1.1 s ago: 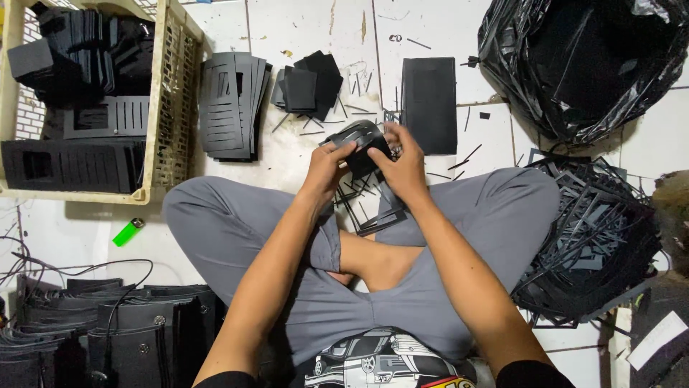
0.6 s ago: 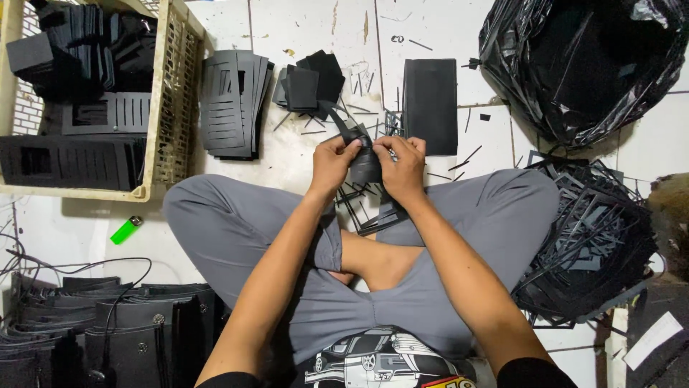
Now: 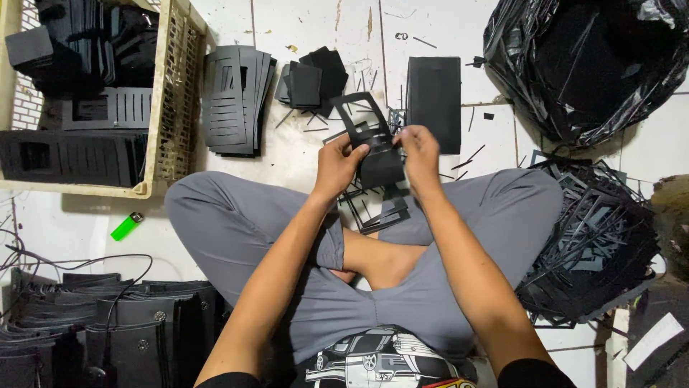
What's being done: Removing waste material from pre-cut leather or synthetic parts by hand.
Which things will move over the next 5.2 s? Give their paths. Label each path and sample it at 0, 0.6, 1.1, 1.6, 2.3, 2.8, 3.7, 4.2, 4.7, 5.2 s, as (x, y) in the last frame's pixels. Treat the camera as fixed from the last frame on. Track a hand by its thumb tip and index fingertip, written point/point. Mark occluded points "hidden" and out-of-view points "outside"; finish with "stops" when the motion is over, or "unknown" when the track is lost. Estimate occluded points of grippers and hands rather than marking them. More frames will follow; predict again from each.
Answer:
black slotted leather panel: (370, 142) (368, 139) (369, 138) (368, 143) (363, 135) (368, 141) (362, 139) (364, 138) (360, 134) (357, 136)
left hand: (368, 149)/(365, 145) (366, 147)/(359, 132) (367, 150)/(362, 137) (372, 152)/(367, 155) (373, 151)/(373, 153) (364, 141)/(364, 148) (355, 137)/(352, 136) (373, 150)/(368, 150) (364, 141)/(360, 142) (371, 148)/(365, 146)
right hand: (404, 134)/(398, 135) (389, 141)/(383, 132) (405, 133)/(401, 132) (377, 152)/(380, 150) (384, 156)/(381, 161) (368, 153)/(375, 156) (417, 128)/(405, 126) (376, 156)/(378, 155) (376, 155)/(375, 147) (372, 145)/(374, 138)

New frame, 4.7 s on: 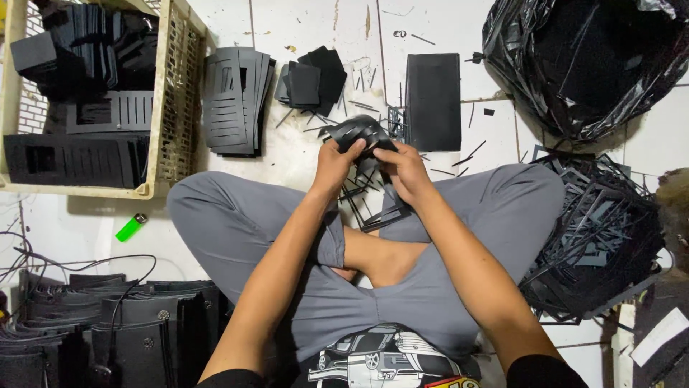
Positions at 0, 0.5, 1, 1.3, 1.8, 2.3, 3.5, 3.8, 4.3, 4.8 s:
black slotted leather panel: (361, 134) (358, 136) (359, 132) (365, 132) (361, 133) (359, 129) (350, 160) (271, 114) (225, 103) (229, 95)
thin black rectangular offcut frame: (371, 194) (371, 194) (371, 194) (371, 194) (371, 194) (371, 194) (371, 194) (371, 194) (355, 179) (360, 171)
left hand: (365, 141)/(362, 142) (372, 148)/(366, 146) (367, 143)/(360, 137) (376, 154)/(369, 142) (364, 146)/(358, 136) (365, 144)/(358, 132) (329, 162)/(330, 153) (237, 134)/(231, 112) (209, 139)/(204, 130) (344, 169)/(335, 152)
right hand: (377, 155)/(376, 147) (373, 145)/(375, 137) (376, 149)/(378, 153) (384, 152)/(381, 149) (377, 151)/(372, 147) (377, 141)/(376, 125) (365, 167)/(367, 154) (285, 139)/(302, 104) (321, 155)/(317, 148) (378, 176)/(388, 162)

